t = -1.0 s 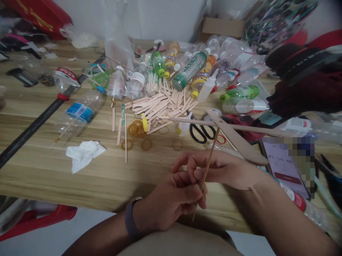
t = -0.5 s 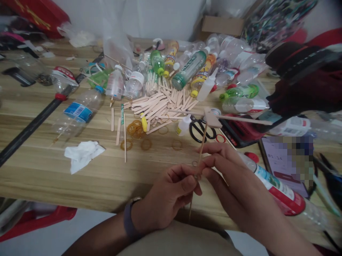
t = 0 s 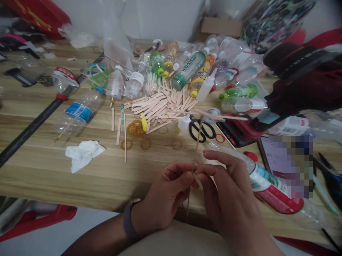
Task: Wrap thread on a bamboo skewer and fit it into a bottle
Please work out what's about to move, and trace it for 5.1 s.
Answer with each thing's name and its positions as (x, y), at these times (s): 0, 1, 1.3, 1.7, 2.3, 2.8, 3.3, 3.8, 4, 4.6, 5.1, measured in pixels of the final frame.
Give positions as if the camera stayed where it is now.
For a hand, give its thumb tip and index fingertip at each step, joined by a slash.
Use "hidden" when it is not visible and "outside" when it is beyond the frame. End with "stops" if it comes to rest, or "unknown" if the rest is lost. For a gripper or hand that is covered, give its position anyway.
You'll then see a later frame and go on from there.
bamboo skewer with wooden propeller blades: (194, 166) (192, 166) (187, 167) (181, 167) (183, 163) (190, 161) (185, 162) (189, 168) (189, 171) (191, 169) (188, 174)
thin thread: (194, 167) (195, 168) (194, 167) (192, 166) (187, 164) (192, 164) (196, 165) (194, 175) (192, 172) (187, 166) (187, 170)
left hand: (199, 173)/(194, 171) (200, 172)/(192, 171) (197, 170)/(190, 173) (186, 165)/(182, 164) (193, 164)/(187, 165) (201, 166)/(194, 166) (196, 164)/(192, 163) (197, 169)/(193, 169) (197, 171)/(193, 171) (190, 162)/(185, 160) (187, 168)/(186, 169)
right hand: (204, 171)/(198, 172) (206, 174)/(199, 171) (193, 173)/(181, 163) (203, 167)/(196, 170) (192, 172)/(190, 167) (198, 163)/(194, 169) (204, 167)/(201, 169) (192, 177)/(190, 159) (192, 177)/(185, 169) (187, 165)/(188, 175) (188, 175)/(194, 190)

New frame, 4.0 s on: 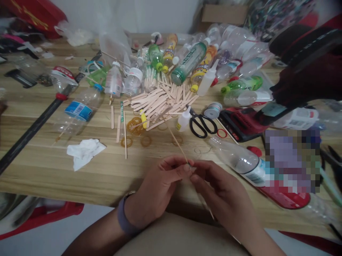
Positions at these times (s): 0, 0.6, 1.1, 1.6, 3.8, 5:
bamboo skewer with wooden propeller blades: (190, 167) (191, 165) (189, 170) (185, 168) (178, 161) (177, 161)
thin thread: (192, 168) (188, 162) (187, 166) (188, 161) (177, 152) (193, 153)
left hand: (197, 167)/(194, 167) (190, 158)/(185, 156) (186, 165)/(186, 165) (186, 163)/(187, 169) (174, 154)/(174, 162) (174, 156)/(175, 162)
right hand: (193, 174)/(185, 166) (188, 161)/(188, 171) (188, 171)/(195, 187) (191, 172)/(188, 165) (186, 147)/(182, 150) unknown

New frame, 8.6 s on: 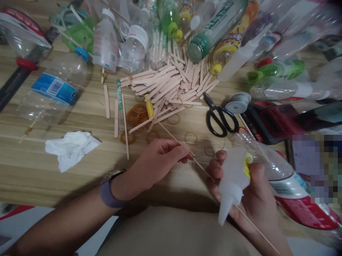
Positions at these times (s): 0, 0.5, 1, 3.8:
bamboo skewer with wooden propeller blades: (201, 167) (195, 167) (191, 163) (192, 162)
small glue bottle with yellow label: (234, 178) (275, 177) (253, 178) (257, 178)
left hand: (189, 147)/(193, 159) (187, 150)/(187, 163) (188, 152)/(187, 167) (188, 153)/(190, 164)
right hand: (262, 169)/(223, 158) (280, 182)/(268, 154) (238, 179)/(253, 157) (226, 170)/(226, 164)

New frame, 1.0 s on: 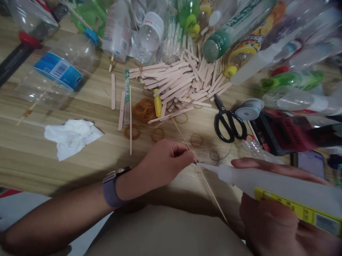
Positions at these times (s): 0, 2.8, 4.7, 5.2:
small glue bottle with yellow label: (278, 193) (279, 194) hidden (285, 179)
right hand: (257, 191)/(275, 170) (240, 180)/(241, 173) unknown

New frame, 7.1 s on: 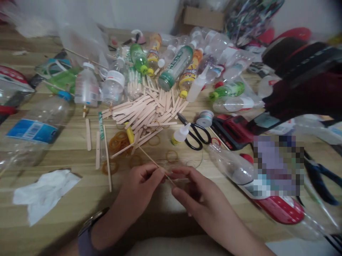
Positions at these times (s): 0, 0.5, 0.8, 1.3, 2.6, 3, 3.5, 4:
bamboo skewer with wooden propeller blades: (172, 182) (174, 182) (174, 182) (180, 183) (178, 185) stops
left hand: (165, 168)/(167, 183) (166, 168)/(170, 180) (167, 169)/(172, 179) (177, 181)/(176, 180) (181, 185)/(175, 182) (181, 185)/(175, 182) (179, 184)/(174, 183) (178, 184)/(174, 184)
right hand: (173, 187)/(170, 176) (176, 187)/(179, 200) (176, 186)/(182, 204) (180, 187)/(190, 207) (175, 191)/(187, 214) (176, 191)/(187, 215) (176, 189)/(186, 213) (176, 188)/(183, 213)

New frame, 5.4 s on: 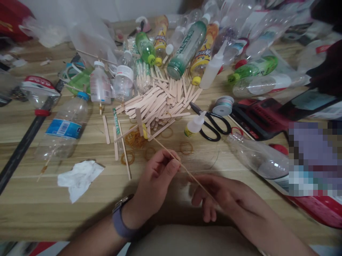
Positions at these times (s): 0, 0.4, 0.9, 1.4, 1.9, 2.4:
bamboo skewer with wooden propeller blades: (187, 171) (176, 165) (149, 145) (181, 172) (184, 174) (186, 174)
left hand: (179, 159)/(179, 163) (162, 144)/(160, 148) (149, 143)/(149, 147) (178, 163)/(178, 168) (184, 167)/(184, 172) (185, 169)/(183, 172)
right hand: (208, 186)/(186, 188) (206, 192)/(192, 197) (233, 178)/(228, 184) (223, 201)/(212, 193) (214, 203)/(202, 205) (217, 200)/(202, 203)

